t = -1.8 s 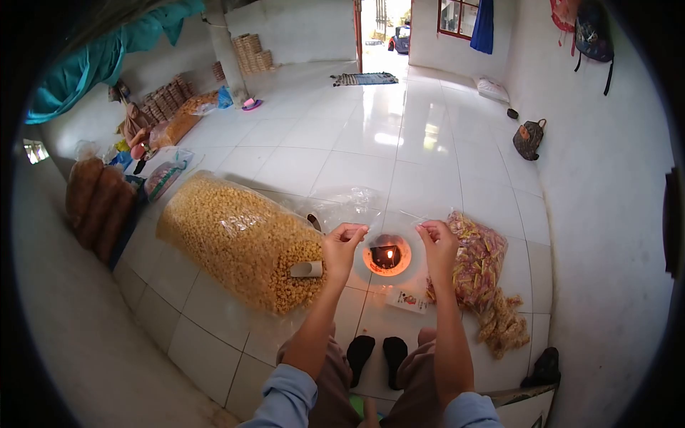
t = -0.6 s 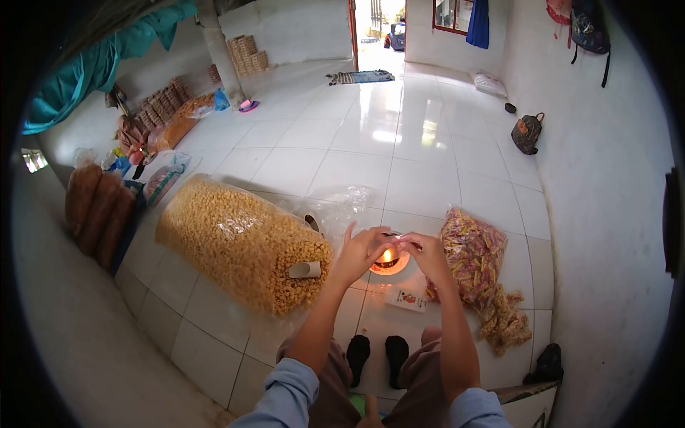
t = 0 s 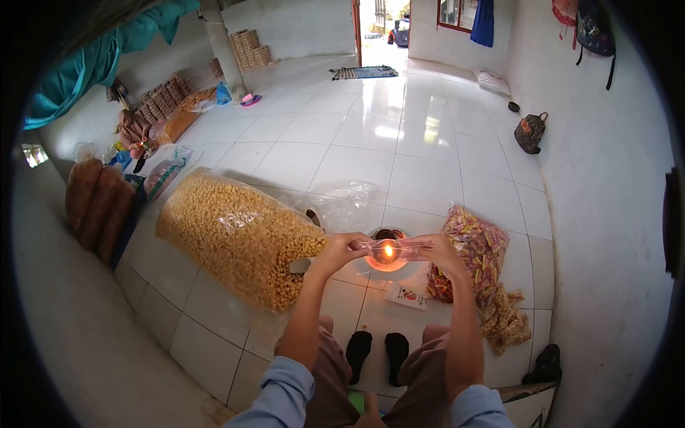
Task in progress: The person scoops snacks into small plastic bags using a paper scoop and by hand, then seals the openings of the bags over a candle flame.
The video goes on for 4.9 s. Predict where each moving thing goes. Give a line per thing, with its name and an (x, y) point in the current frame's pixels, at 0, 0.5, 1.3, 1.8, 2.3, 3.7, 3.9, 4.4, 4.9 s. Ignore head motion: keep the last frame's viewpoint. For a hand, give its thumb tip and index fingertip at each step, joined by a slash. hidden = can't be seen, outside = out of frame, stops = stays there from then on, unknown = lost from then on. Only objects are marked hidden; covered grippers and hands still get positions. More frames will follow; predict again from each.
small clear plastic bag: (383, 249) (331, 263) (280, 279) (283, 284) (283, 284) (281, 254) (280, 256) (268, 262) (281, 259)
white paper scoop: (301, 265) (301, 265) (301, 265) (304, 257) (309, 261) (274, 234) (283, 230) (306, 270) (287, 237)
left hand: (372, 249)/(371, 243) (340, 291)/(333, 245) (286, 278)/(279, 275) (289, 282)/(283, 281) (289, 281)/(282, 281) (288, 253)/(279, 248) (286, 254)/(278, 251) (273, 258)/(269, 257) (287, 258)/(280, 254)
right hand: (408, 249)/(403, 242) (342, 263)/(336, 255) (298, 258)/(297, 252) (314, 263)/(309, 247) (314, 269)/(309, 253) (287, 228)/(273, 223) (296, 229)/(284, 221) (312, 277)/(305, 261) (300, 241)/(288, 224)

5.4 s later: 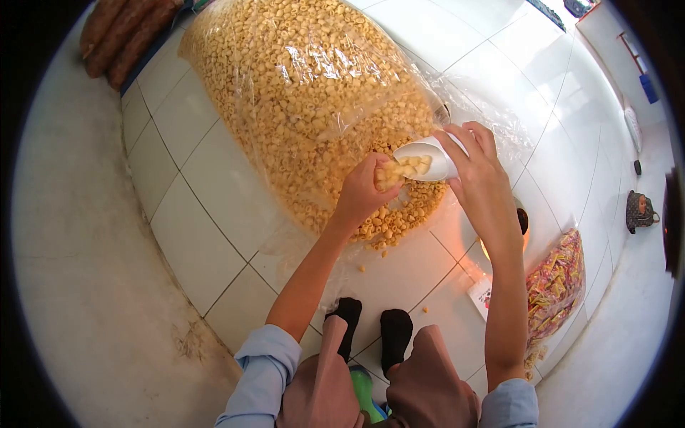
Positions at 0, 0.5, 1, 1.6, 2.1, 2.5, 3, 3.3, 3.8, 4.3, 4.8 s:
small clear plastic bag: (387, 178) (368, 167) (381, 155) (604, 285) hidden (599, 343) (489, 248) (479, 233) (542, 325) (522, 321) (526, 317)
white paper scoop: (427, 159) (429, 175) (409, 198) stops
left hand: (400, 184)/(387, 165) (388, 174)/(374, 154) (369, 146)/(375, 137) (666, 237)/(659, 220) unknown
right hand: (461, 174)/(444, 139) (444, 192)/(446, 161) (382, 165)/(392, 135) (659, 225)/(643, 190) unknown

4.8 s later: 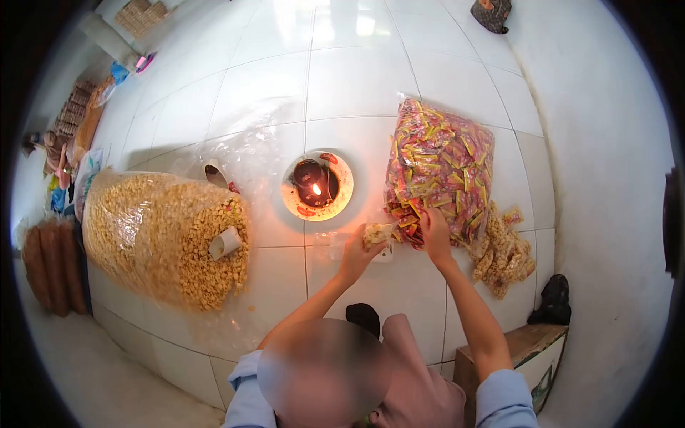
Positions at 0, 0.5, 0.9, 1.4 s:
small clear plastic bag: (378, 233) (380, 232) (375, 238) (315, 279)
red and yellow seasoning sachet: (418, 211) (392, 214) (369, 282) (310, 276)
left hand: (388, 242)/(378, 231) (390, 243)/(382, 217) (385, 266)/(371, 212) (349, 285)/(324, 236)
right hand: (421, 216)/(423, 210) (425, 224)/(418, 216) (423, 285)/(409, 282) (340, 276)/(327, 263)

